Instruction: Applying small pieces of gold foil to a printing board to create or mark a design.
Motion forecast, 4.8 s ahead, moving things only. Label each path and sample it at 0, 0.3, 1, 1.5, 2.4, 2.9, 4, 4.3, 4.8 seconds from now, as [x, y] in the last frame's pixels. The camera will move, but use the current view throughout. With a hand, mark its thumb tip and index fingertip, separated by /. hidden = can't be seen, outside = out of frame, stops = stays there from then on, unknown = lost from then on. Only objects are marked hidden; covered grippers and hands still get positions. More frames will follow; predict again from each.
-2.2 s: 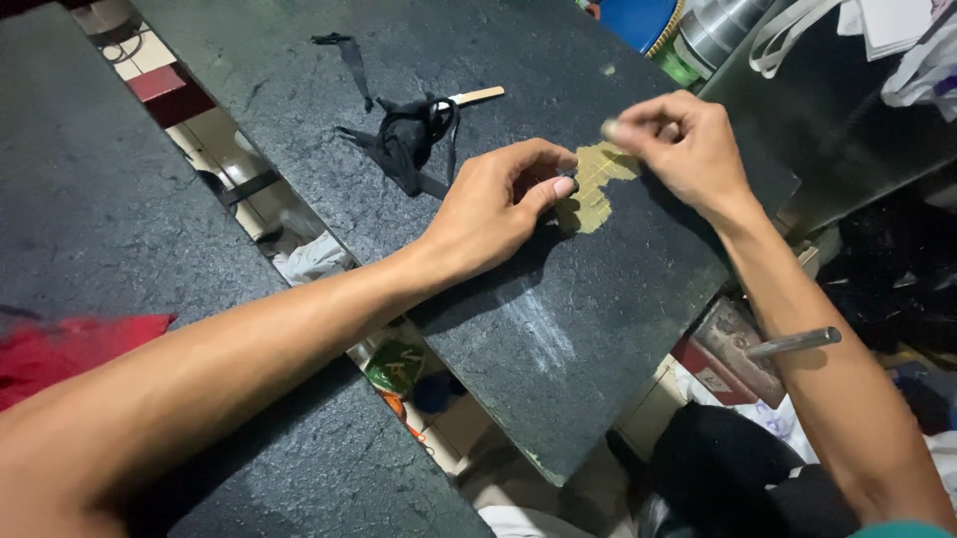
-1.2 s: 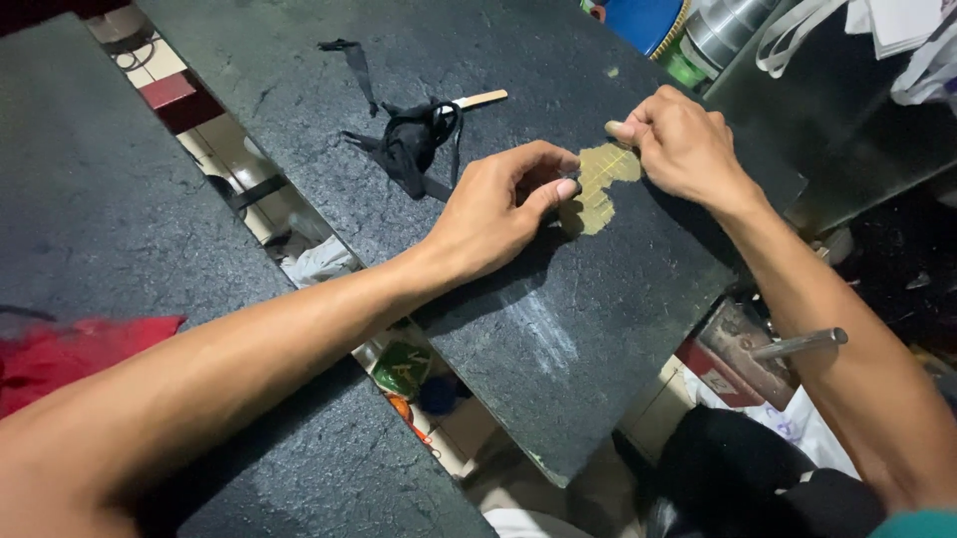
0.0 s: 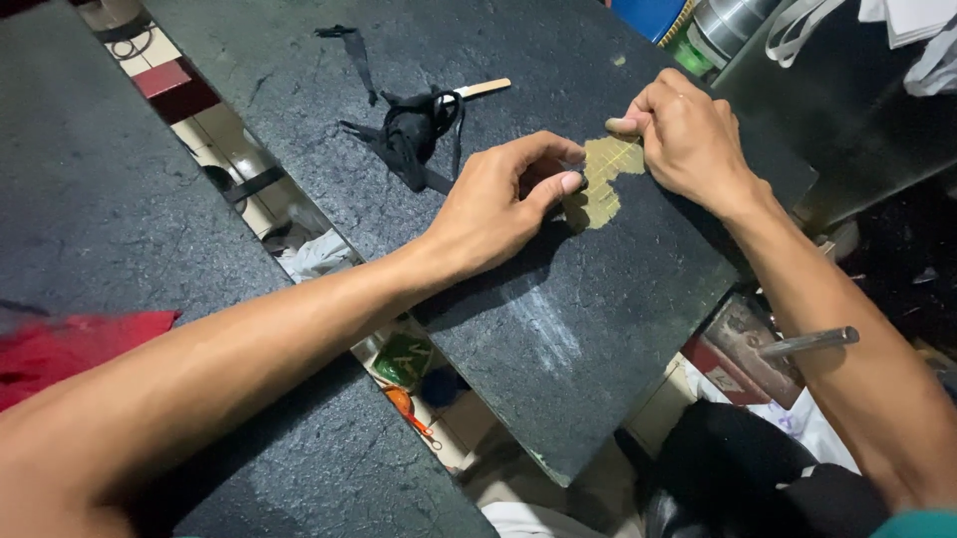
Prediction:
small black ball of peeled residue: [580, 181] [581, 181] [579, 179] [581, 180] [575, 177] [580, 179] [586, 171] [596, 182] [597, 200]
left hand: [576, 176]/[584, 161] [579, 175]/[586, 161] [579, 177]/[586, 160] [577, 176]/[585, 159] [574, 175]/[582, 156] [578, 174]/[586, 159] [582, 179]/[596, 143] [595, 195]/[615, 152] [565, 207]/[634, 165]
right hand: [644, 111]/[640, 120] [633, 111]/[640, 124] [615, 135]/[630, 125] [642, 110]/[644, 117] [633, 113]/[623, 105] [636, 108]/[635, 120] [712, 184]/[690, 75] [629, 219]/[625, 93] [607, 224]/[605, 110]

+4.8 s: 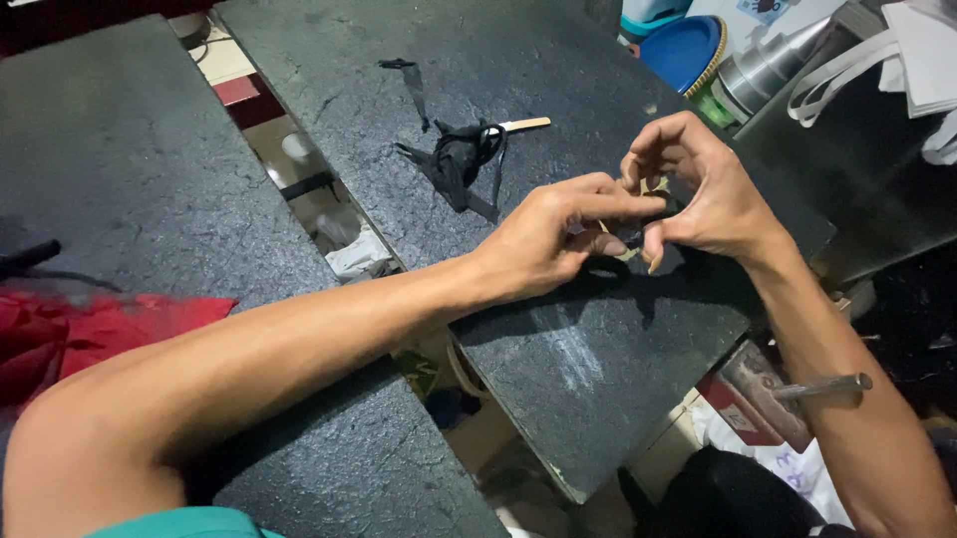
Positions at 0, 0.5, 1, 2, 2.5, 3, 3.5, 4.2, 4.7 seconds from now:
small black ball of peeled residue: [628, 235] [627, 227] [620, 221] [606, 205] [599, 198] [608, 191] [604, 195] stops
left hand: [597, 238]/[666, 206] [629, 237]/[629, 208] [632, 242]/[608, 215] [617, 172]/[570, 221] [599, 212]/[619, 191] [604, 180]/[622, 188] [601, 199]/[624, 169] [610, 215]/[626, 182] [609, 213]/[627, 182]
right hand: [634, 257]/[639, 154] [630, 243]/[658, 129] [661, 243]/[689, 138] [666, 154]/[667, 153] [650, 173]/[654, 171] [651, 163]/[657, 173] [679, 127]/[660, 141] [664, 156]/[664, 166] [655, 154]/[665, 164]

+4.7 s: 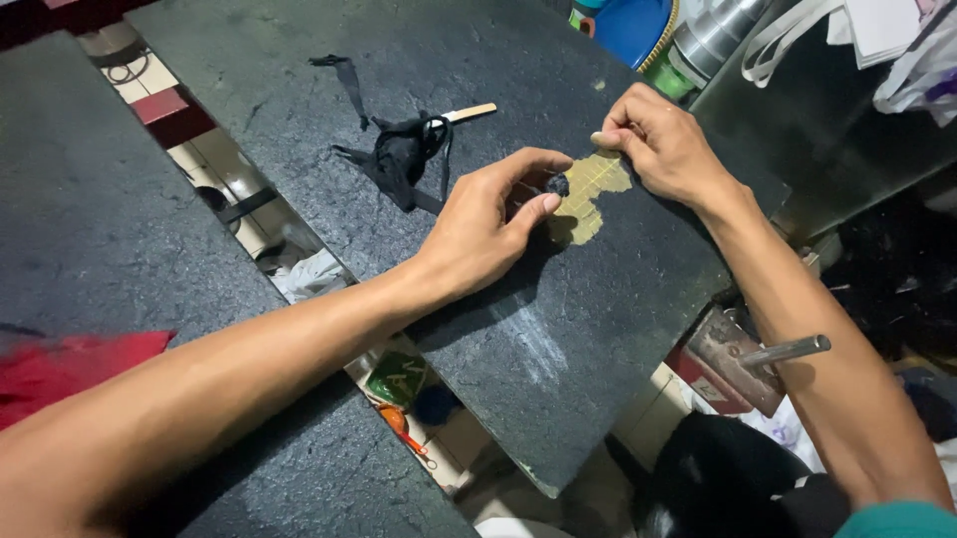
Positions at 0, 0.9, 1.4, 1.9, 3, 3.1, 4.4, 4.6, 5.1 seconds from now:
right hand: [605, 131]/[616, 141] [620, 133]/[609, 140] [615, 128]/[613, 139] [596, 155]/[596, 131] [618, 106]/[603, 130] [613, 113]/[601, 116] [594, 120]/[619, 139] [647, 80]/[651, 116] [682, 143]/[654, 84]

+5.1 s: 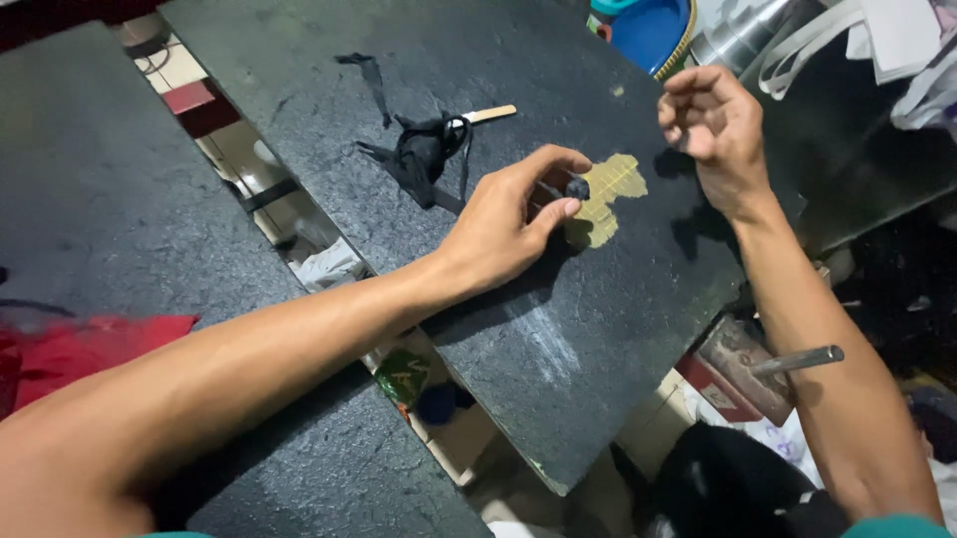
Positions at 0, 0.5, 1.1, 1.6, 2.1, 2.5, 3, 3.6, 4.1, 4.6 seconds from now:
small black ball of peeled residue: [577, 190] [584, 204] [597, 218] [599, 222] [591, 224] [593, 220] [594, 221] [590, 213] [586, 207] [585, 202]
left hand: [578, 203]/[588, 171] [588, 221]/[599, 181] [610, 244]/[608, 200] [604, 249]/[610, 196] [604, 248]/[598, 208] [599, 243]/[603, 202] [596, 242]/[606, 197] [598, 224]/[604, 188] [587, 215]/[609, 180] [583, 205]/[609, 169]
right hand: [699, 150]/[672, 91] [689, 222]/[636, 95] [632, 239]/[597, 118] [623, 232]/[586, 128] [608, 231]/[600, 113] [638, 230]/[600, 109] [620, 233]/[589, 117] [610, 225]/[592, 112] [603, 217]/[598, 112] [599, 200]/[599, 112]

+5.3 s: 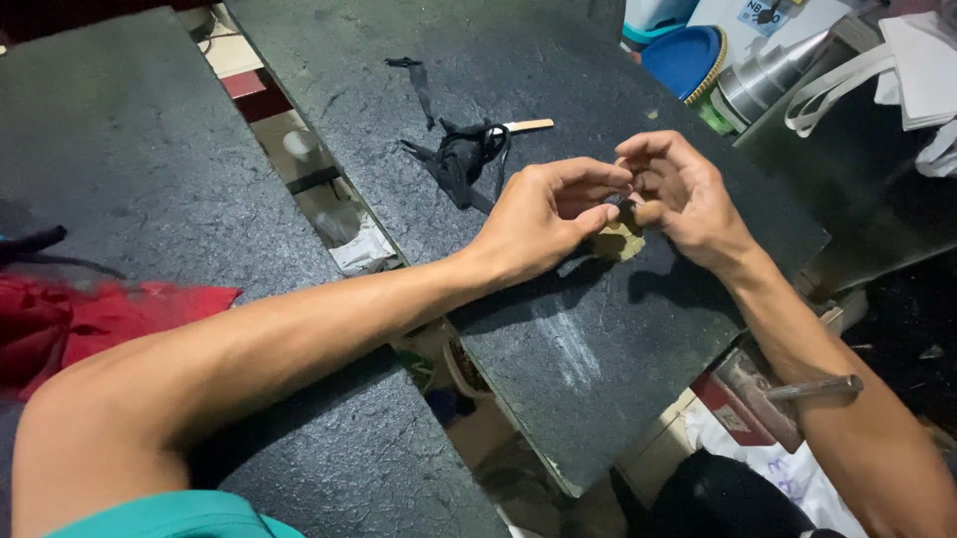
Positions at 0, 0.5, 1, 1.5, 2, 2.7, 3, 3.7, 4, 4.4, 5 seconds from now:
small black ball of peeled residue: [613, 203] [622, 214] [628, 221] hidden hidden hidden hidden [601, 198] stops
left hand: [615, 212]/[632, 175] [623, 216]/[658, 173] [639, 235]/[670, 181] [583, 157]/[612, 163] [612, 177]/[614, 193] [613, 184]/[623, 182] [612, 184]/[624, 181] [607, 179]/[622, 175] stops
right hand: [636, 210]/[623, 143] [624, 217]/[630, 142] [624, 240]/[637, 134] [713, 111]/[710, 119] [646, 174]/[658, 162] [660, 157]/[666, 168] [668, 158]/[667, 168] [638, 169]/[653, 168] [667, 153]/[667, 167] [666, 153]/[666, 161] [660, 150]/[669, 164]

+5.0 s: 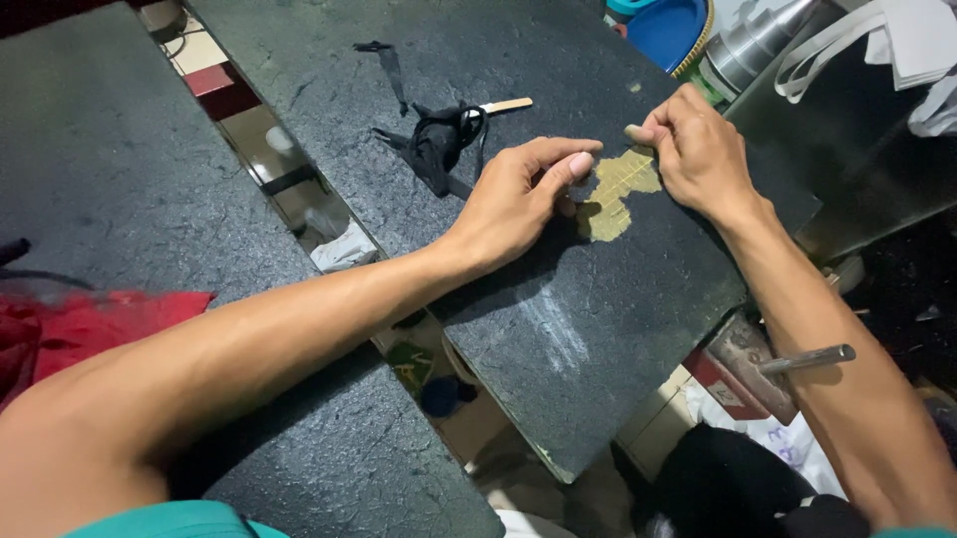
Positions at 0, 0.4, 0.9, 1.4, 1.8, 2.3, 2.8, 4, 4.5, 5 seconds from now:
small black ball of peeled residue: [583, 181] [585, 180] [585, 180] [584, 181] [585, 181] [585, 180] [586, 181] [602, 195] [610, 208] [599, 198]
left hand: [585, 157]/[605, 150] [587, 159]/[606, 149] [587, 156]/[606, 150] [586, 158]/[606, 152] [588, 157]/[606, 149] [585, 158]/[605, 150] [589, 157]/[607, 151] [618, 216]/[633, 167] [626, 238]/[621, 185] [616, 226]/[616, 176]
right hand: [646, 124]/[656, 139] [637, 142]/[649, 122] [651, 130]/[655, 140] [654, 128]/[655, 136] [654, 125]/[657, 131] [697, 107]/[671, 93] [655, 130]/[656, 138] [650, 204]/[636, 134] [618, 215]/[610, 137] [606, 200]/[593, 151]

